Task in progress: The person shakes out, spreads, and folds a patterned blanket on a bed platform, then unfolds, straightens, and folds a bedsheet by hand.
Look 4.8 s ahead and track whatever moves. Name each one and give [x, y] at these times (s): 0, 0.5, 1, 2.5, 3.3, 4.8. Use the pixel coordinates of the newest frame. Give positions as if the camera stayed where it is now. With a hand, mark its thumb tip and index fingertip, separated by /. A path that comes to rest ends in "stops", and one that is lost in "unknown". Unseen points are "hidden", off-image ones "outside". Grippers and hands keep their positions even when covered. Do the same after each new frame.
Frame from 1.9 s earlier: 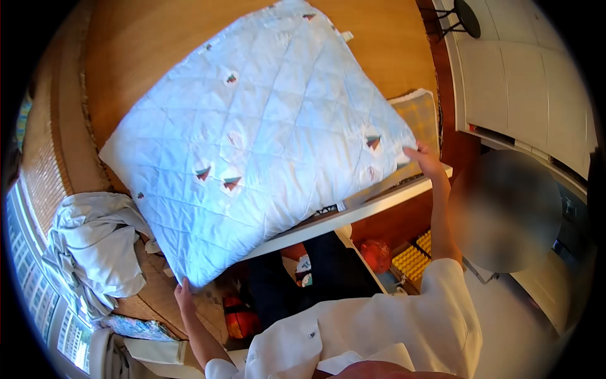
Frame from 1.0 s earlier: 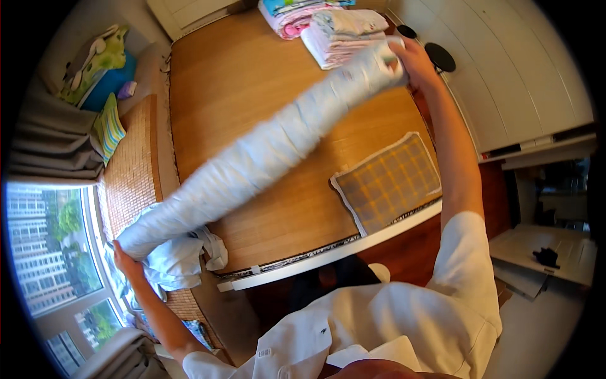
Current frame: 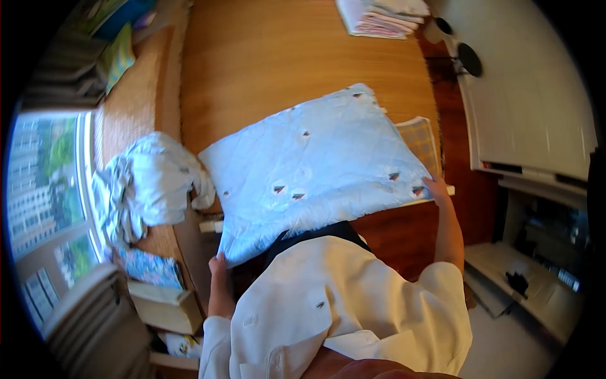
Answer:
light blue quilted blanket: [314, 169] [300, 174] [306, 161] [307, 168] [316, 117] [299, 121]
left hand: [222, 253]/[224, 257] [240, 271]/[242, 267] [278, 238]/[281, 228] [249, 260]/[255, 264] [108, 188]/[106, 184] [109, 126]/[120, 126]
right hand: [422, 178]/[421, 176] [431, 186]/[430, 185] [425, 181]/[425, 179] [426, 187]/[425, 184] [474, 51]/[473, 46] [531, 70]/[523, 70]

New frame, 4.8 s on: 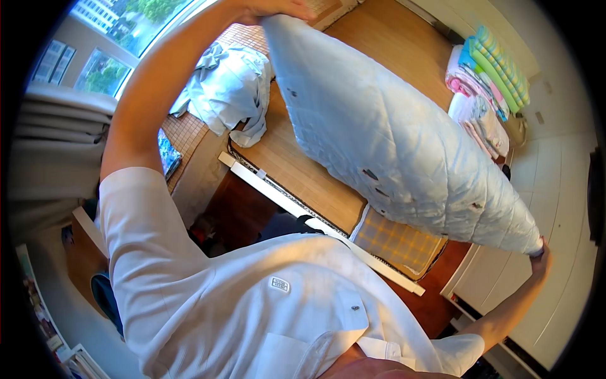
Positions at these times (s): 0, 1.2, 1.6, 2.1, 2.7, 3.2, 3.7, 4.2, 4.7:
light blue quilted blanket: [393, 147] [437, 149] [418, 149] [411, 152] [449, 162] [440, 147] [463, 124] [403, 190] [374, 211]
left hand: [311, 17]/[305, 26] [431, 18]/[430, 15] [401, 18]/[392, 18] [307, 57]/[298, 40] outside outside outside [257, 139]/[265, 131] [253, 190]/[251, 191]
right hand: [545, 237]/[539, 234] [543, 275]/[540, 278] [547, 268]/[544, 269] [561, 266]/[558, 260] [558, 246]/[558, 240] [547, 228]/[548, 223] [562, 238]/[563, 232] [457, 292]/[459, 288] [416, 300]/[418, 299]

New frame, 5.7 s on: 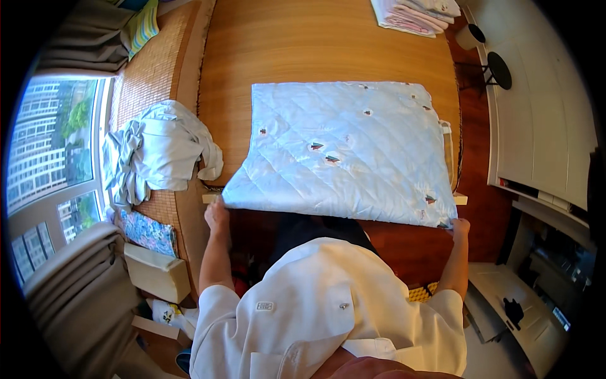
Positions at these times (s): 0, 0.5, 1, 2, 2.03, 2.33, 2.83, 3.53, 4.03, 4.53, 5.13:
light blue quilted blanket: [346, 152] [338, 85] [327, 81] [337, 135] [340, 134] [335, 135] [345, 139] [338, 133] [349, 120] [334, 124] [326, 127]
left hand: [220, 203]/[220, 199] [152, 62]/[153, 56] [154, 135]/[151, 118] [283, 213]/[282, 216] [284, 212]/[284, 216] [286, 214]/[285, 218] [289, 218]/[288, 220] [291, 230]/[290, 231] [294, 220]/[288, 201] [302, 218]/[295, 201] [307, 216]/[302, 203]
right hand: [452, 219]/[452, 218] [517, 128]/[515, 122] [505, 168]/[505, 162] [417, 183]/[424, 184] [417, 180]/[423, 181] [413, 161]/[416, 165] [431, 178]/[432, 177] [414, 114]/[415, 115] [427, 82]/[428, 81] [410, 97]/[416, 95] [331, 81]/[333, 74]

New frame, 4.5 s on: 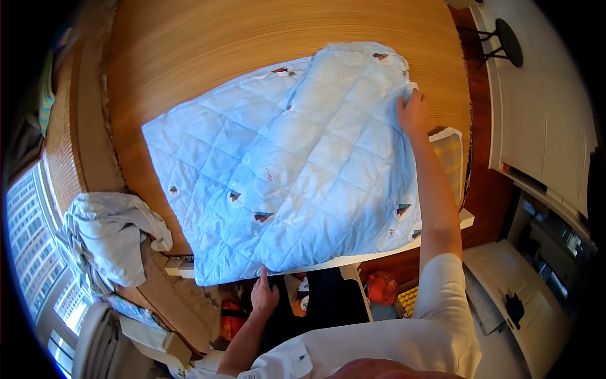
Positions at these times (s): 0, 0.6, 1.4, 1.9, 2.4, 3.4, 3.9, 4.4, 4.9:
light blue quilted blanket: [289, 166] [278, 169] [264, 170] [277, 166] [293, 167] [294, 182] [278, 184] [261, 189] [277, 175]
left hand: [274, 287]/[262, 268] [281, 280]/[271, 264] [282, 282]/[271, 262] [283, 280]/[269, 260] [281, 278]/[269, 256] [216, 240]/[210, 241] [182, 246]/[174, 242] [234, 193]/[226, 173] unknown
right hand: [402, 99]/[411, 94] [273, 93]/[275, 80] [259, 91]/[264, 68] [319, 106]/[328, 81] [387, 158]/[401, 141] [421, 224]/[423, 217] [407, 235]/[411, 230] [301, 171]/[307, 146] [334, 106]/[357, 87]

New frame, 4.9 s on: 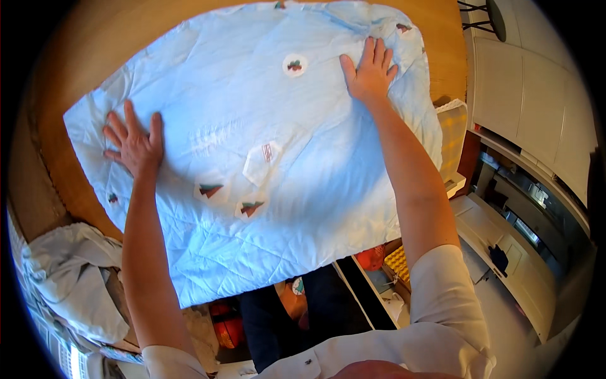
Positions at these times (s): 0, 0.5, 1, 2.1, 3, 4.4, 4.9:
light blue quilted blanket: [265, 152] [267, 129] [262, 164] [269, 150] [255, 167] [169, 199] [180, 179]
right hand: [343, 60]/[372, 40] [372, 19]/[395, 10] [386, 15]/[406, 12] [429, 207]/[421, 196] [414, 251]/[432, 223] [242, 254]/[231, 232] [278, 240]/[287, 226]

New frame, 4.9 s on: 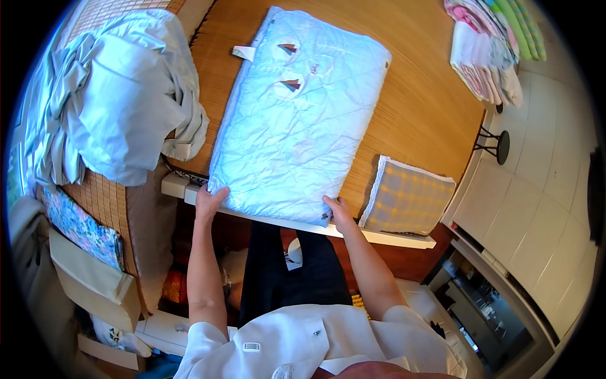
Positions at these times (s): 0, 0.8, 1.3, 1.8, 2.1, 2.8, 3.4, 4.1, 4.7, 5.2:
light blue quilted blanket: [298, 118] [296, 158] [284, 159] [282, 158] [280, 159] [275, 163] [275, 171] [272, 169] [277, 168] [287, 161]
left hand: [227, 188]/[215, 181] [219, 224]/[245, 210] [239, 220]/[237, 212] [253, 226]/[237, 210] [247, 233]/[234, 214] [221, 236]/[222, 223] [229, 230]/[230, 219] [252, 242]/[242, 225] [276, 249]/[267, 232] [276, 199]/[265, 183]
right hand: [326, 196]/[328, 196] [304, 242]/[297, 242] [301, 260]/[313, 251] [255, 197]/[256, 184] [220, 224]/[223, 197] [307, 167]/[286, 161] [306, 203]/[291, 197] [286, 171]/[273, 174] [230, 145]/[223, 138] [297, 172]/[279, 173]

